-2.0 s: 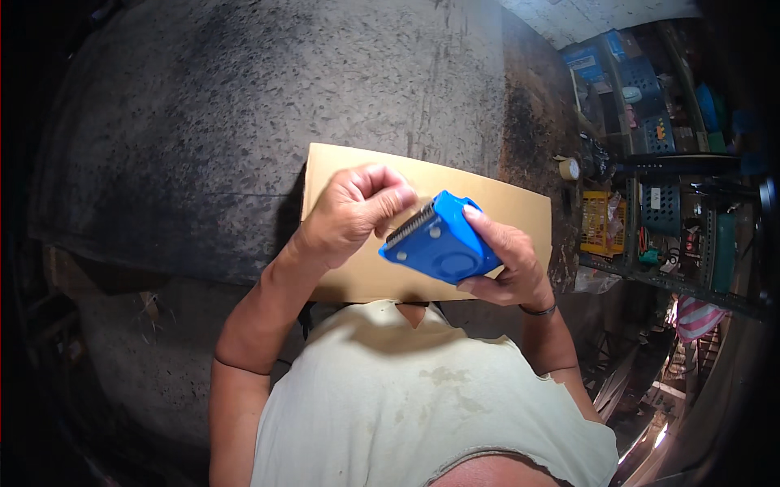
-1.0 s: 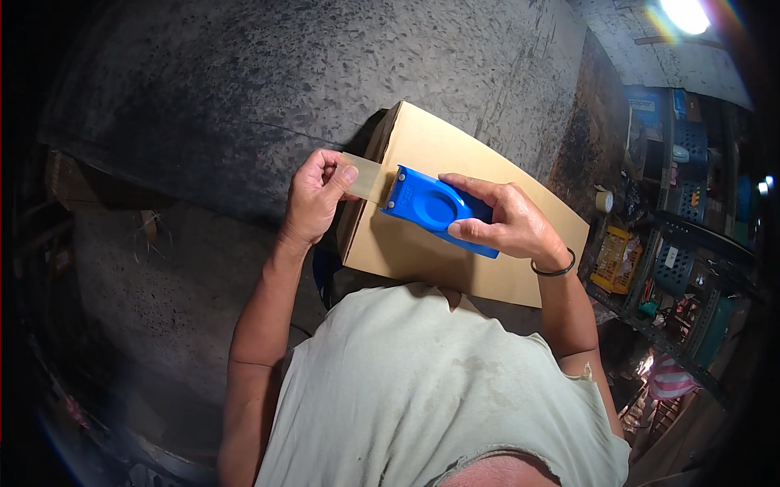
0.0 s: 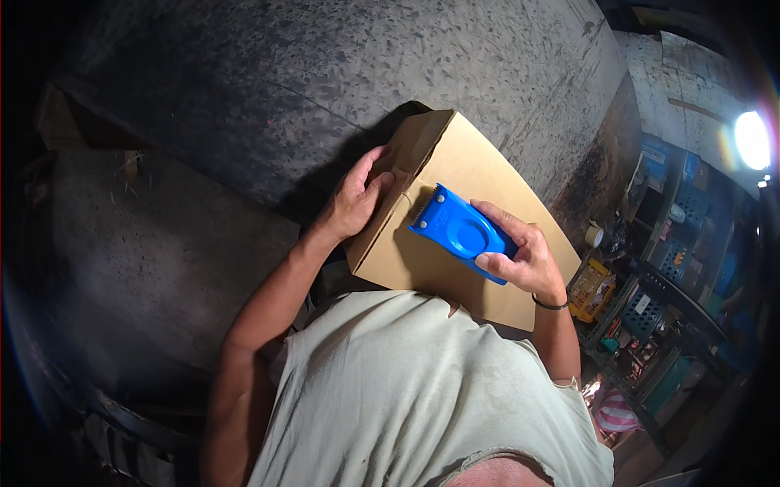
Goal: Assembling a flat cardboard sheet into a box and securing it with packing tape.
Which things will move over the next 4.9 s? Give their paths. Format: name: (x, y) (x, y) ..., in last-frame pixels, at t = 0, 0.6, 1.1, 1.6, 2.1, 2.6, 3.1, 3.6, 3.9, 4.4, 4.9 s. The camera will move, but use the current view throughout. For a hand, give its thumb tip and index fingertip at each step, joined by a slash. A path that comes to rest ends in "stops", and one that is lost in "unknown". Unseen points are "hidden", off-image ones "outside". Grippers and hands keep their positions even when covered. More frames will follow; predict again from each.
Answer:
blue tape dispenser: (462, 231) (467, 234) (466, 232) (467, 233) (469, 234) (468, 232) (465, 226) (465, 221) (457, 210) (462, 235) (558, 288)
left hand: (391, 175)/(386, 147) (423, 119)/(412, 83) (387, 177)/(385, 149) (384, 192)/(387, 191) (397, 172)/(400, 170) (400, 167)/(403, 166) (392, 220)/(389, 189) (378, 201)/(382, 186) (351, 187)/(357, 169) (356, 198)/(358, 181) (297, 155)/(293, 134)

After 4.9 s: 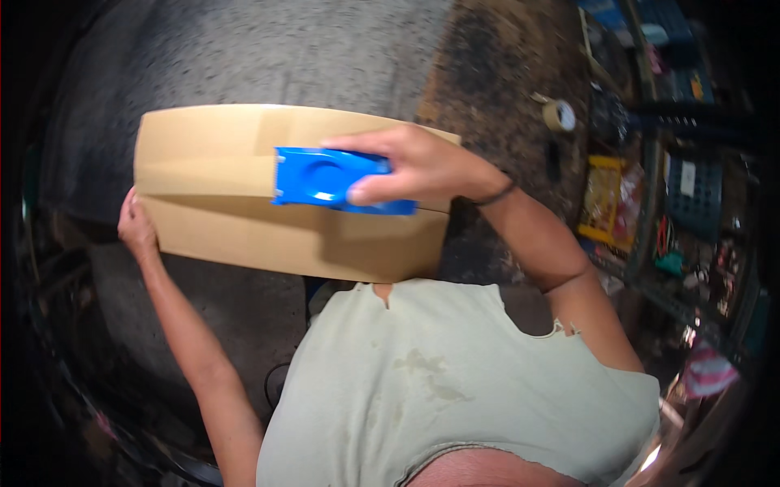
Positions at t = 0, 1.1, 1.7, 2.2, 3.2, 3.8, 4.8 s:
blue tape dispenser: (339, 180) (498, 228) (490, 224) (493, 221) (497, 217) (500, 217) (464, 211)
left hand: (136, 193)/(138, 183) (132, 198)/(131, 180) (133, 194)/(132, 179) (391, 251)/(372, 189) (143, 170)/(146, 170) (258, 168)/(258, 168) (413, 242)/(402, 200)
right hand: (357, 201)/(330, 147) (514, 250)/(495, 205) (503, 244)/(484, 199) (510, 237)/(489, 196) (514, 235)/(499, 193) (514, 235)/(498, 197) (478, 229)/(453, 187)

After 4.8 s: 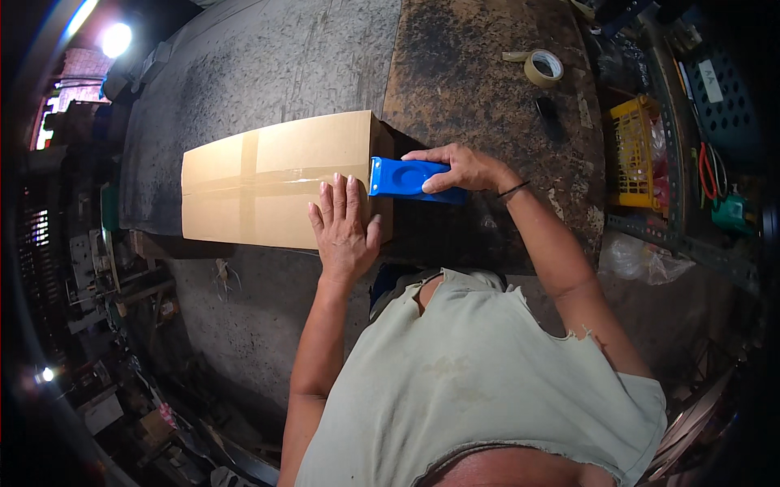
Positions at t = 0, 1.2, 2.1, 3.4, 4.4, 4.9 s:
blue tape dispenser: (414, 180) (390, 186) (395, 183) (405, 184) (522, 162) (522, 162)
left hand: (375, 219)/(350, 180) (340, 157)/(312, 128) (346, 215)/(311, 181) (347, 207)/(349, 173) unknown
right hand: (426, 195)/(406, 161) (397, 197)/(382, 165) (407, 193)/(389, 164) (409, 195)/(399, 165) (463, 163)/(494, 131) (359, 155)/(373, 143)

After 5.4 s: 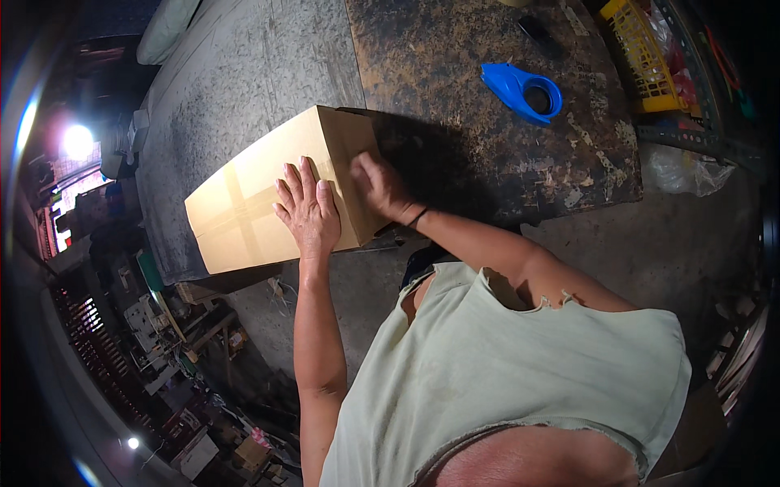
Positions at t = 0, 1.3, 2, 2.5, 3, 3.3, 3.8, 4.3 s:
left hand: (321, 183)/(301, 160) (301, 175)/(302, 173) (257, 217)/(262, 220) (236, 219)/(239, 219) (210, 214)/(218, 222) (214, 213)/(202, 210) (213, 214)/(202, 210) (211, 203)/(219, 205)
right hand: (354, 172)/(356, 171) (309, 136)/(302, 111) (311, 133)/(306, 108) (322, 124)/(317, 97) (328, 142)/(331, 130) (250, 236)/(250, 235) (323, 178)/(328, 176) (452, 118)/(464, 127)

